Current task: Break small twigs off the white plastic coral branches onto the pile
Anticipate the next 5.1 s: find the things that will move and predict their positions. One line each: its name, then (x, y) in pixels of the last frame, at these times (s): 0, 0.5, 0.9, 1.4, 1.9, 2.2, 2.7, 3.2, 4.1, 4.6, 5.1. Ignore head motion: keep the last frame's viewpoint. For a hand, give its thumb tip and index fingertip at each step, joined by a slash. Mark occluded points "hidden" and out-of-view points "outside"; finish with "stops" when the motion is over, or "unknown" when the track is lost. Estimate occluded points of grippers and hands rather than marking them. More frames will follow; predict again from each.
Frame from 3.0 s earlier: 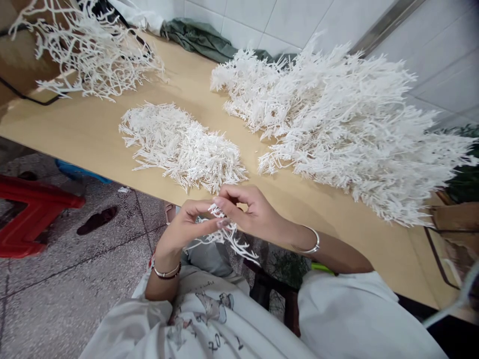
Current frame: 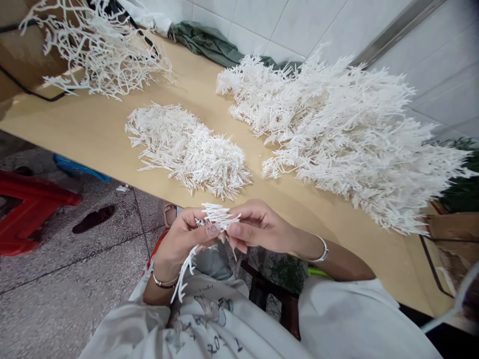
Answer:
white plastic coral branch: (210, 229) (208, 254) (216, 261) (214, 256) (216, 256) (214, 267) (197, 268) (181, 270) (234, 262) (222, 332) (216, 269)
small white plastic twig: hidden (230, 248) (245, 244) (239, 168) hidden hidden hidden hidden hidden hidden hidden
small white plastic twig: hidden hidden hidden hidden hidden hidden (222, 243) (246, 239) hidden hidden hidden
left hand: (217, 227)/(222, 237) (217, 253)/(204, 268) (220, 245)/(205, 262) (230, 242)/(224, 266) (228, 233)/(227, 262) (228, 242)/(222, 279) (223, 257)/(199, 276) (183, 240)/(191, 253) (221, 234)/(247, 253) (210, 305)/(260, 272) unknown
right hand: (228, 231)/(232, 246) (231, 251)/(254, 263) (246, 243)/(265, 248) (237, 169)/(249, 183) (231, 194)/(230, 194) (222, 233)/(237, 241) (224, 238)/(243, 251) (241, 231)/(261, 242) (251, 181)/(244, 194) (228, 312)/(216, 289) (224, 254)/(240, 260)

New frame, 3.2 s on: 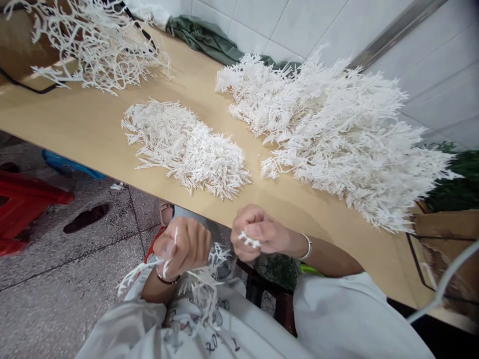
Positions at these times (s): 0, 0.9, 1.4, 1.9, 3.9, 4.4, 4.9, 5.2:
white plastic coral branch: (183, 271) (238, 264) (229, 336) (220, 271) (187, 269) (216, 244) (213, 244) (211, 245)
small white plastic twig: hidden hidden hidden hidden (252, 231) (230, 172) hidden hidden
left hand: (187, 242)/(193, 253) (226, 235)/(251, 254) (219, 310)/(268, 275) unknown
right hand: (245, 232)/(264, 243) (255, 182)/(247, 195) (236, 315)/(220, 291) (228, 255)/(244, 261) (246, 230)/(264, 235) (227, 172)/(247, 185) (224, 205)/(226, 200) (217, 212)/(229, 225)

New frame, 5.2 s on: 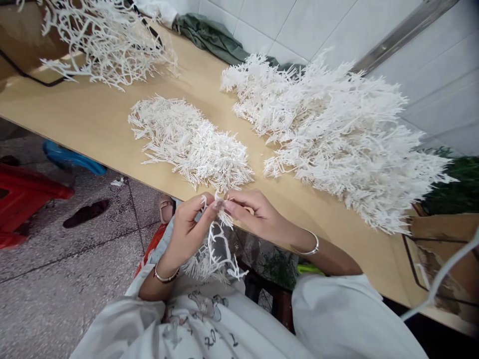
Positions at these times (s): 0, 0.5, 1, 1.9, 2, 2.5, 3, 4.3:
white plastic coral branch: (217, 237) (206, 243) (193, 254) (212, 235) (213, 235) (210, 240) (218, 253) (206, 244)
small white plastic twig: hidden (230, 221) (264, 213) hidden hidden hidden hidden hidden
left hand: (219, 205)/(213, 221) (221, 217)/(212, 228) (191, 218)/(195, 232) (219, 201)/(211, 215) (219, 202)/(211, 216) (222, 208)/(215, 224) (225, 220)/(224, 236) (221, 213)/(206, 241)
right hand: (223, 206)/(234, 219) (237, 221)/(251, 237) (263, 209)/(278, 223) (214, 222)/(227, 207) (216, 216)/(225, 204) (225, 216)/(248, 227) (238, 229)/(256, 248) (229, 226)/(248, 241)

